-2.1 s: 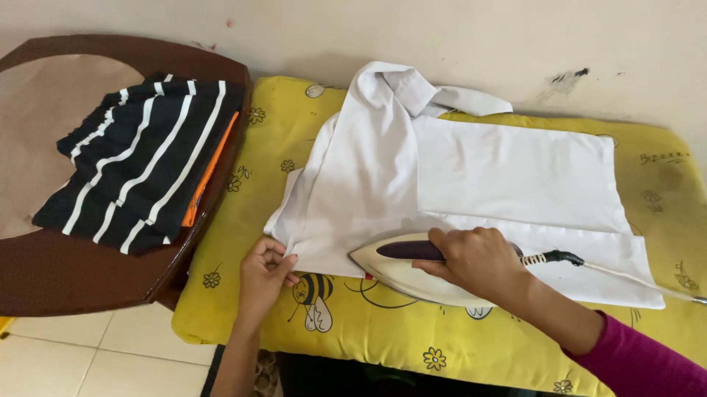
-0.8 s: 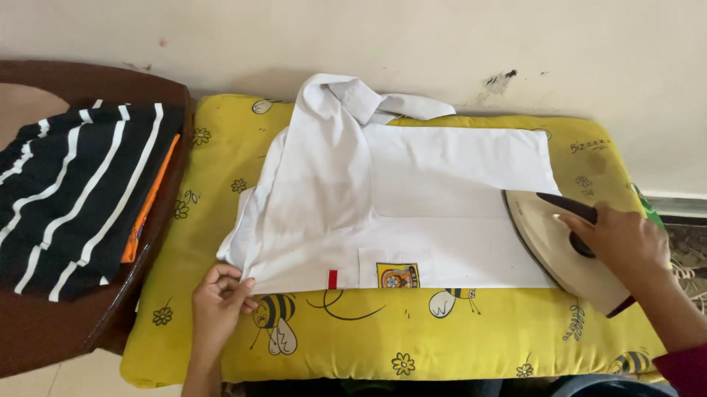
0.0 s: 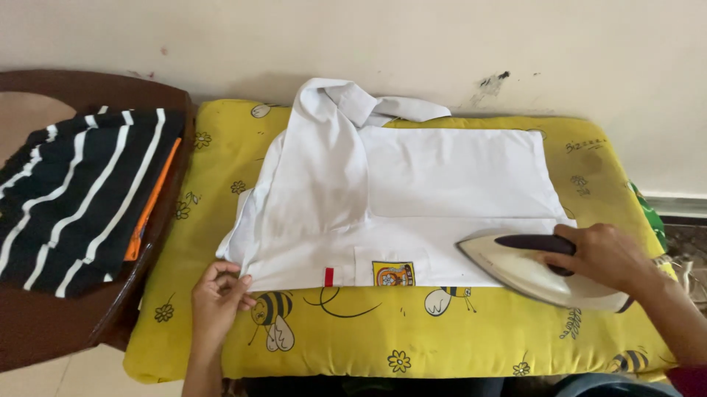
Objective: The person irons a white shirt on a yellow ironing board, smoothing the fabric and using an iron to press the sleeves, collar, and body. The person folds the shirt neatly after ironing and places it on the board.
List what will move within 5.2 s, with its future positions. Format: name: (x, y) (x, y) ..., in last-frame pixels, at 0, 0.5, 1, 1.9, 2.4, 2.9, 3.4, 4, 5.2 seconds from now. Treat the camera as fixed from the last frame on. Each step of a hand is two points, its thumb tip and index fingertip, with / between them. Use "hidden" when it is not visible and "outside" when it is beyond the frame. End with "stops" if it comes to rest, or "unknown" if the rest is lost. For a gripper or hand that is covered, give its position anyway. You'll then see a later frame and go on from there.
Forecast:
cream and purple iron: (541, 268) (346, 294) (313, 293) (316, 280) (309, 278) (304, 285) (312, 293) (331, 280) (498, 258)
left hand: (248, 280)/(241, 272) (243, 276)/(232, 268) (258, 227)/(252, 217) (247, 276)/(227, 250) (240, 281)/(219, 252) (224, 288)/(201, 262) (220, 285)/(210, 271) (247, 287)/(224, 259) (249, 285)/(227, 259)
right hand: (544, 257)/(563, 245) (363, 280)/(381, 257) (327, 277)/(348, 253) (312, 262)/(340, 241) (300, 260)/(328, 239) (301, 275)/(320, 248) (308, 277)/(330, 253) (324, 262)/(350, 238) (491, 252)/(524, 243)

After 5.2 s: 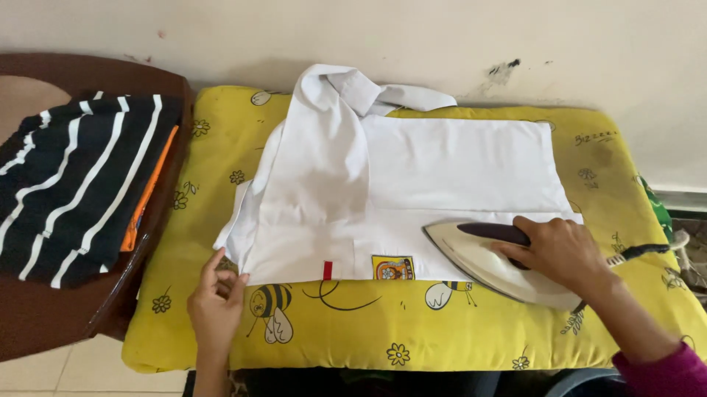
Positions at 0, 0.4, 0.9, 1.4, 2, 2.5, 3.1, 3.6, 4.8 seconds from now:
white long-sleeved shirt: (392, 196) (393, 196) (391, 197) (391, 195) (398, 190) (388, 195) (389, 202) (399, 204) (403, 214)
cream and purple iron: (503, 259) (501, 269) (502, 269) (497, 249) (614, 219) (620, 193) stops
left hand: (247, 277)/(224, 251) (244, 276)/(216, 248) (243, 276)/(215, 247) (243, 277)/(215, 248) (240, 277)/(211, 249) (236, 278)/(211, 252) (251, 268)/(240, 240) (252, 267)/(254, 259) (248, 280)/(252, 265)
right hand: (494, 248)/(529, 239) (498, 269)/(519, 251) (496, 272)/(518, 254) (492, 237)/(525, 229) (602, 178)/(642, 193) (513, 135)/(539, 122) (410, 29)/(397, 22) (599, 208)/(600, 207) (574, 259)/(566, 244)

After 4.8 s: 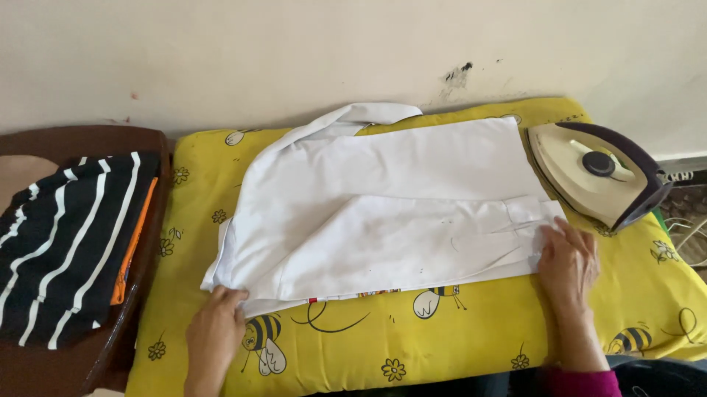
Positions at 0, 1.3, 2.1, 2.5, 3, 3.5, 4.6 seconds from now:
white long-sleeved shirt: (381, 221) (387, 215) (385, 235) (384, 238) (375, 237) (364, 245) (398, 238)
cream and purple iron: (594, 172) (594, 172) (594, 172) (594, 172) (594, 172) (594, 172) (567, 157)
left hand: (241, 306)/(244, 291) (290, 147)/(285, 133) (288, 250)/(288, 244) (231, 215)/(239, 201) (234, 214)/(235, 188) (234, 204)/(244, 201) (246, 201)/(238, 180)
right hand: (554, 240)/(544, 226) (491, 140)/(488, 132) (559, 215)/(543, 206) (509, 180)/(493, 163) (366, 134)/(374, 105) (455, 349)/(429, 354) (557, 139)/(584, 130)

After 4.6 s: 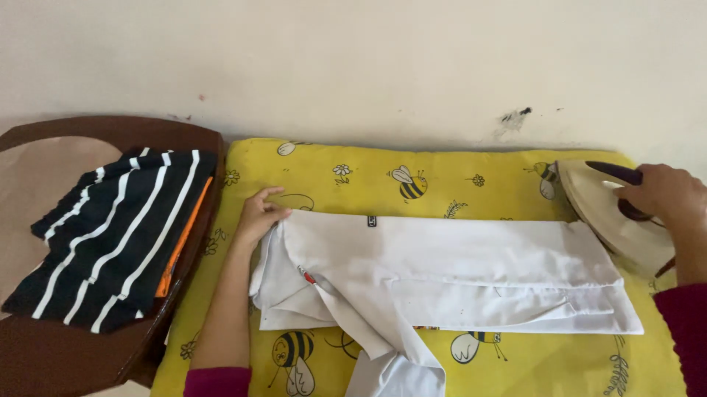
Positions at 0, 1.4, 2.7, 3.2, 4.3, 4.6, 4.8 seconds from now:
white long-sleeved shirt: (436, 272) (412, 275) (407, 283) (411, 290) (410, 270) (408, 275) (406, 275)
cream and purple iron: (621, 215) (376, 235) (456, 251) (432, 250) (591, 267) (561, 268) (519, 264)
left hand: (290, 213)/(285, 191) (280, 210)/(270, 177) (286, 218)/(281, 181) (287, 216)/(284, 183) (287, 218)/(289, 195) stops
right hand: (612, 195)/(642, 190) (362, 233)/(379, 207) (448, 247)/(467, 225) (425, 251)/(444, 229) (577, 258)/(604, 246) (550, 265)/(578, 250) (511, 265)/(532, 245)

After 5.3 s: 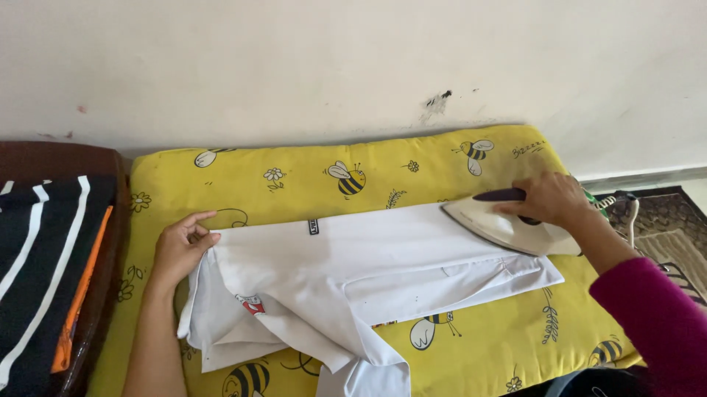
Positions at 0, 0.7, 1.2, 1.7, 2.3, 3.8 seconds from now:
white long-sleeved shirt: (360, 275) (359, 276) (363, 266) (373, 275) (374, 273) (381, 267)
cream and purple iron: (510, 222) (530, 176) (537, 173) stops
left hand: (218, 237)/(216, 214) (216, 237)/(216, 216) (214, 234)/(212, 214) (215, 238)/(215, 218) (219, 237)/(219, 217) (232, 261)/(252, 239)
right hand: (495, 204)/(523, 197) (511, 154)/(546, 158) (461, 181)/(479, 149) outside (392, 380)/(400, 358) (582, 331)/(575, 311)

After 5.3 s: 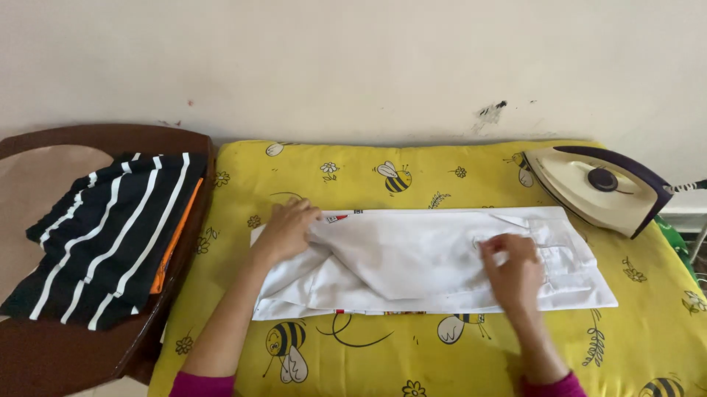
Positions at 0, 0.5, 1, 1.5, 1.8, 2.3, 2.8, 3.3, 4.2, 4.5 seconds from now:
white long-sleeved shirt: (425, 261) (419, 261) (416, 261) (422, 264) (422, 265) (407, 265) (414, 271) (413, 269) (401, 280) (407, 263)
cream and purple iron: (597, 187) (597, 187) (597, 187) (597, 187) (600, 192) (391, 270) (344, 250) (336, 250) (406, 253) (504, 275)
left hand: (302, 235)/(316, 221) (314, 246)/(317, 250) (386, 265)/(378, 236) (326, 230)/(316, 208) (290, 223)/(290, 227) (282, 221)/(281, 224) (282, 227)/(284, 227) (276, 228)/(280, 227) (333, 244)/(328, 216) (333, 244)/(329, 217)
right hand: (487, 243)/(501, 242) (372, 292)/(371, 298) (472, 237)/(489, 211) (602, 171)/(629, 137) (593, 168)/(608, 162) (393, 244)/(399, 227) (338, 232)/(352, 218) (329, 231)/(344, 218) (401, 228)/(417, 218) (498, 244)/(516, 240)

